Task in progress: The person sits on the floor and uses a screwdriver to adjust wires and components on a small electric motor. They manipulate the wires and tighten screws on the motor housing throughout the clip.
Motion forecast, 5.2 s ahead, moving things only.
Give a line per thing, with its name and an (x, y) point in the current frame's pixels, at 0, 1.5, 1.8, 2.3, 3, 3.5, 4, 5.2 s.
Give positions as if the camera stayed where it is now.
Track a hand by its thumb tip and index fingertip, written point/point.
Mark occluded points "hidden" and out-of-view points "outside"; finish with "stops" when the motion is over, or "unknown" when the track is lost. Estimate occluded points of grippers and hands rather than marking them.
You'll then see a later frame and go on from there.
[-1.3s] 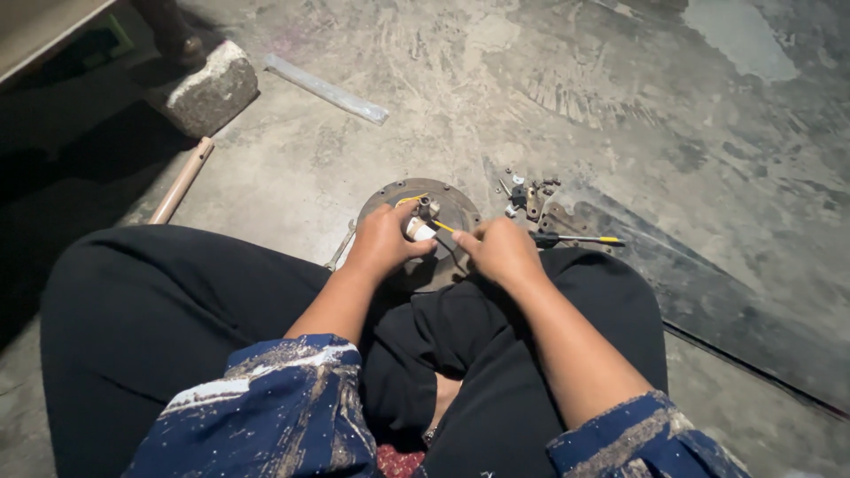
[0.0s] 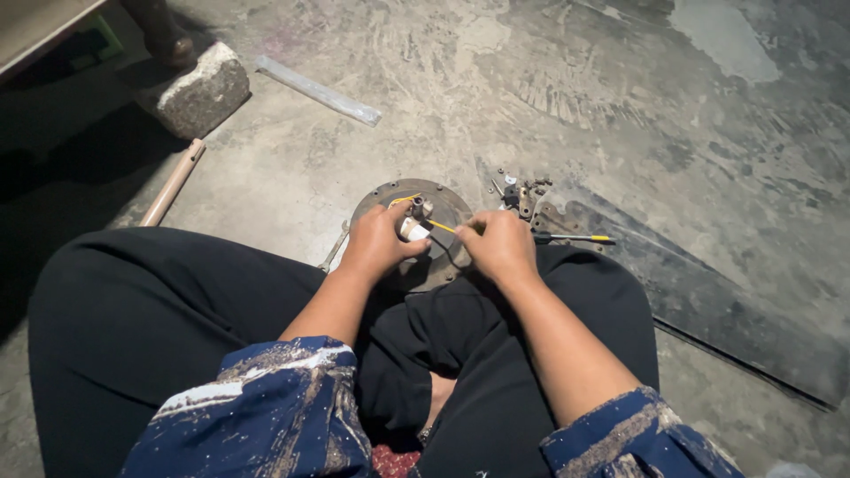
right hand: (458, 230)/(469, 227) (470, 239)/(468, 235) (465, 245)/(469, 226) (465, 231)/(474, 236) (475, 231)/(475, 238) (460, 244)/(467, 228) (461, 234)/(468, 233) (464, 242)/(467, 227)

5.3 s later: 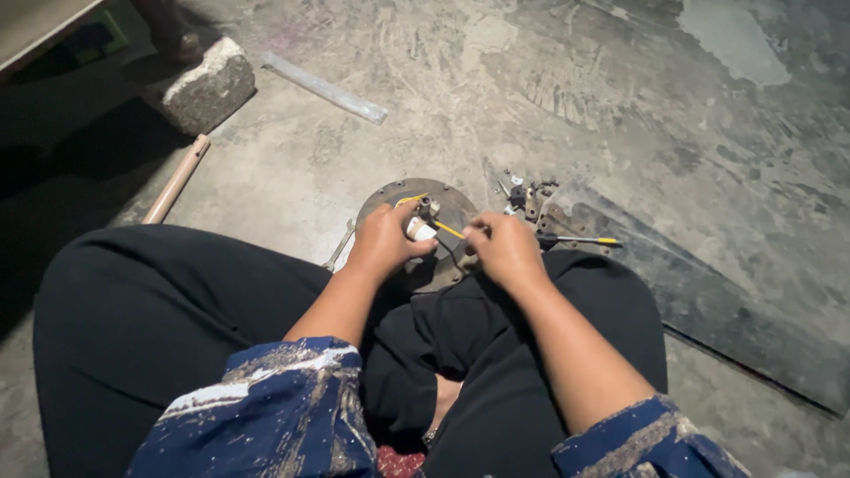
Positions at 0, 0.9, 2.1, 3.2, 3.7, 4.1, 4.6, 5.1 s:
yellow-shafted screwdriver with green handle: (460, 235) (459, 238) (461, 238) (463, 240) (464, 235) (486, 215) (458, 194) (457, 197)
right hand: (470, 234)/(472, 232) (464, 243)/(475, 241) (468, 252)/(472, 238) (465, 249)/(473, 242) (488, 242)/(482, 242) (504, 232)/(504, 228) (444, 216)/(454, 234) (444, 217)/(445, 232)

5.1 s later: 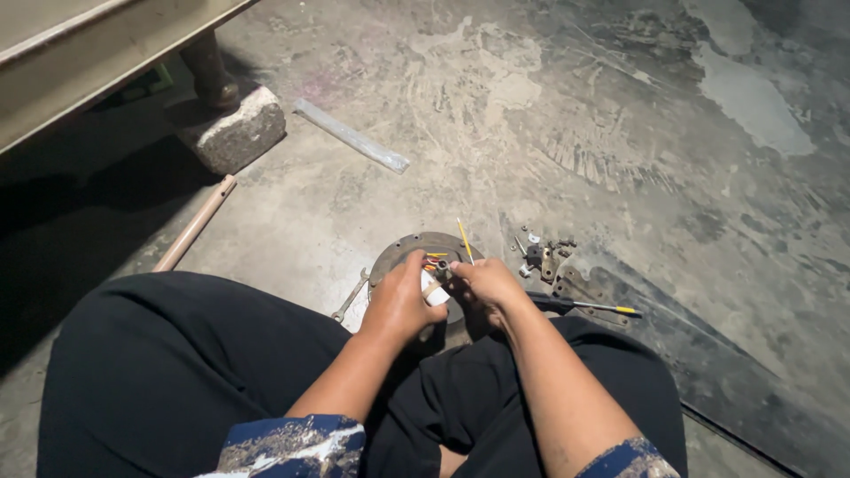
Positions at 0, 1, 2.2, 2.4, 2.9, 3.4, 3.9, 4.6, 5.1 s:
yellow-shafted screwdriver with green handle: (467, 247) (467, 253) (472, 246) (471, 246) (479, 283) stops
right hand: (453, 266)/(453, 281) (450, 280)/(449, 277) (451, 270)/(452, 275) (453, 269)/(451, 276) (498, 300)/(488, 283) (496, 299)/(485, 282) (495, 298)/(483, 283) (491, 297)/(479, 287) (491, 302)/(494, 293)

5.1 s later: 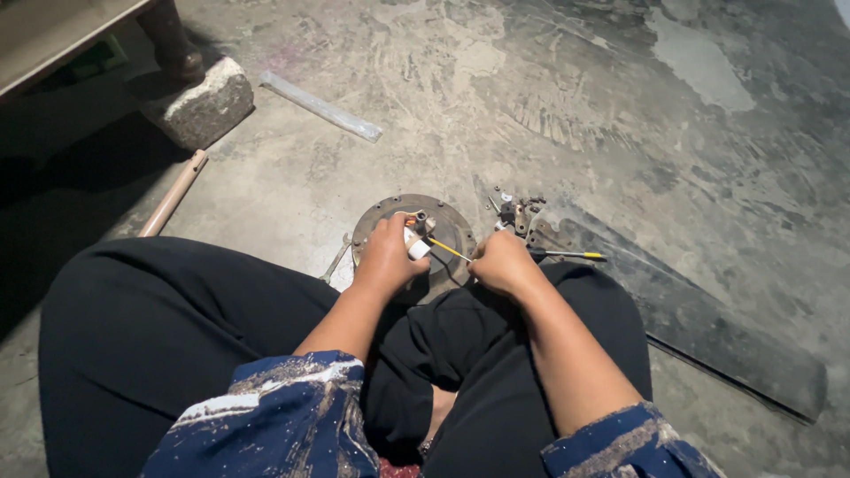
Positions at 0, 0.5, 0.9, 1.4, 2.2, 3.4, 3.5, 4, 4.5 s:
yellow-shafted screwdriver with green handle: (460, 255) (461, 252) (462, 252) (460, 250) (463, 246) (432, 216) (434, 213) (446, 217) (463, 253)
right hand: (475, 267)/(477, 259) (479, 266)/(477, 255) (478, 263)/(472, 252) (479, 249)/(480, 238) (483, 242)/(484, 245) (431, 227)/(435, 242) (432, 227)/(433, 240) (443, 229)/(444, 240) (471, 266)/(477, 258)

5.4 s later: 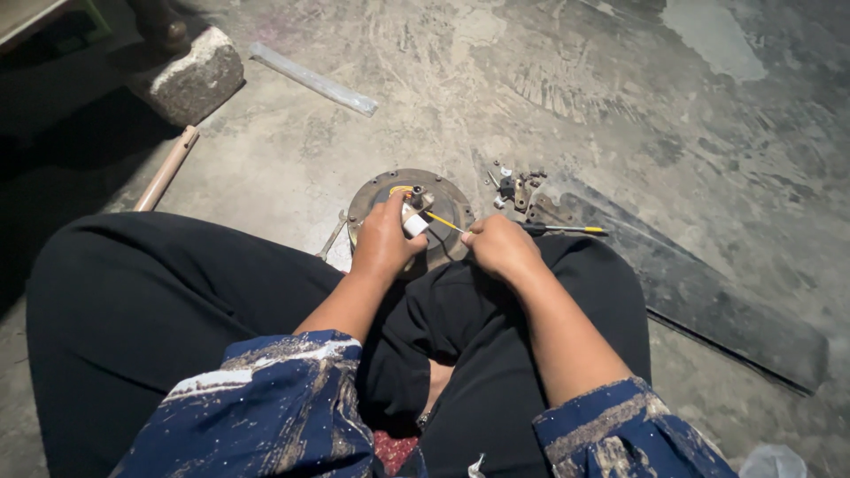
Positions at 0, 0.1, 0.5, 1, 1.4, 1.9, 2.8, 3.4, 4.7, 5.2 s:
right hand: (463, 237)/(471, 241) (459, 232)/(473, 245) (463, 230)/(469, 221) (457, 238)/(470, 219) (462, 222)/(463, 219) (462, 230)/(464, 228) (459, 224)/(463, 220) (459, 231)/(469, 232) stops

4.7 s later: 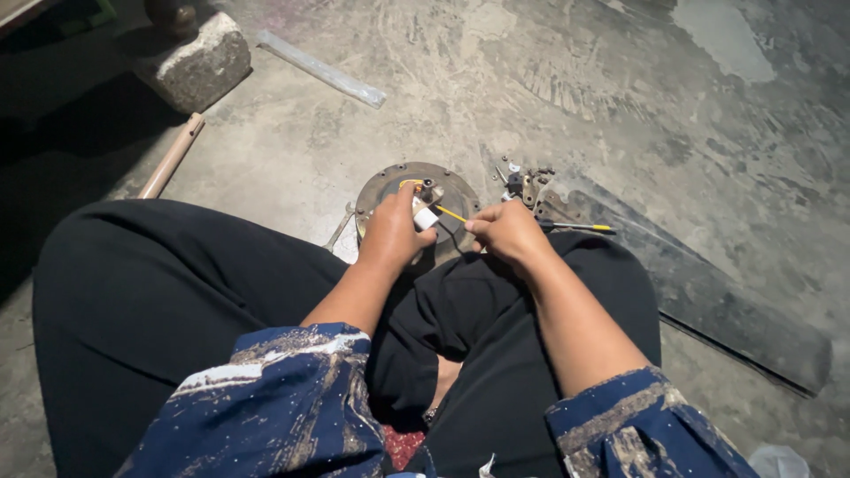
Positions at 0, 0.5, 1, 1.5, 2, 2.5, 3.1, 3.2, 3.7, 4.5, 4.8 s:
yellow-shafted screwdriver with green handle: (461, 219) (462, 220) (484, 179) (436, 187) (438, 186) (439, 185) (471, 211) (474, 217) (464, 218) stops
left hand: (433, 234)/(415, 186) (432, 233)/(413, 183) (436, 236)/(415, 189) (441, 235)/(422, 193) (440, 244)/(424, 200) (434, 238)/(418, 190) (432, 227)/(416, 182) stops
right hand: (469, 225)/(470, 233) (466, 230)/(474, 229) (476, 197)/(485, 212) (439, 197)/(438, 206) (438, 197)/(436, 205) (436, 195)/(433, 197) (482, 215)/(481, 225) (489, 221)/(484, 225) (477, 221)/(473, 224) (480, 218)/(472, 224) (476, 227)/(474, 218)

